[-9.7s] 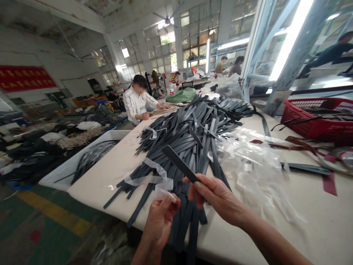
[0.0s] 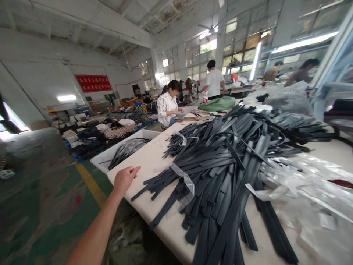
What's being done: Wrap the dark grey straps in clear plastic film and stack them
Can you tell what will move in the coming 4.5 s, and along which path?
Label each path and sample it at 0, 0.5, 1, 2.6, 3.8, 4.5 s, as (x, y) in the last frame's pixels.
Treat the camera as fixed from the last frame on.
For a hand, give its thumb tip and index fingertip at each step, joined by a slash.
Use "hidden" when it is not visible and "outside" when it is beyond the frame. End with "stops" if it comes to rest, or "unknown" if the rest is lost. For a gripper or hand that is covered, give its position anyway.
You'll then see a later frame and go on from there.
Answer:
clear plastic film sleeve: (186, 182) (186, 182) (186, 182) (82, 235) (132, 258) (103, 259)
dark grey strap: (241, 195) (241, 195) (241, 195) (236, 209) (239, 212) (207, 249)
left hand: (137, 168)/(135, 175) (184, 218)/(183, 207) (179, 210)/(182, 215) (74, 254)/(76, 254) outside outside/(141, 259)

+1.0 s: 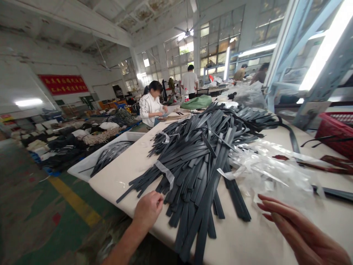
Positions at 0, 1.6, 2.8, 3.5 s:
clear plastic film sleeve: (168, 175) (60, 245) (118, 253) (86, 262)
dark grey strap: (214, 183) (210, 191) (211, 192) (187, 228)
left hand: (162, 201)/(164, 205) outside/(54, 264) (139, 255)/(144, 255) (121, 257)/(126, 250)
right hand: (270, 217)/(260, 206) outside (159, 255)/outside (168, 231)/(153, 224)

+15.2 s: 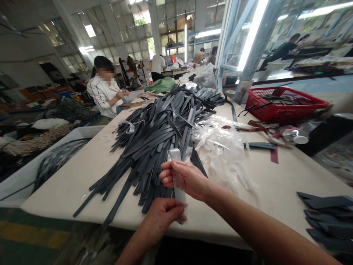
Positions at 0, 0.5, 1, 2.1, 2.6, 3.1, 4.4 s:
clear plastic film sleeve: (178, 183) (97, 190) outside (87, 262) outside outside outside
dark grey strap: hidden hidden (176, 168) (163, 185) (163, 187) (164, 187) (140, 231)
right hand: (169, 162)/(163, 167) (166, 178)/(162, 179) (167, 199)/(168, 203) (126, 232)/(129, 235) (125, 234)/(127, 239) (125, 229)/(126, 234) (133, 233)/(121, 229)

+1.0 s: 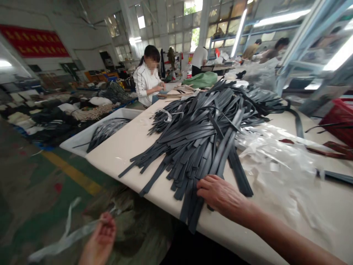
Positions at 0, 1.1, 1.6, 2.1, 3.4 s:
clear plastic film sleeve: (74, 236) (126, 217) (122, 222) (128, 225) (117, 218)
dark grey strap: (216, 169) (202, 181) (202, 183) (203, 184) (177, 214)
left hand: (111, 211)/(112, 207) (131, 219)/(132, 216) (127, 219)/(128, 216) (133, 221)/(134, 221) (141, 220)/(141, 216)
right hand: (202, 196)/(202, 201) (162, 209)/(163, 213) (162, 211)/(162, 216) (162, 207)/(161, 211) (174, 214)/(162, 205)

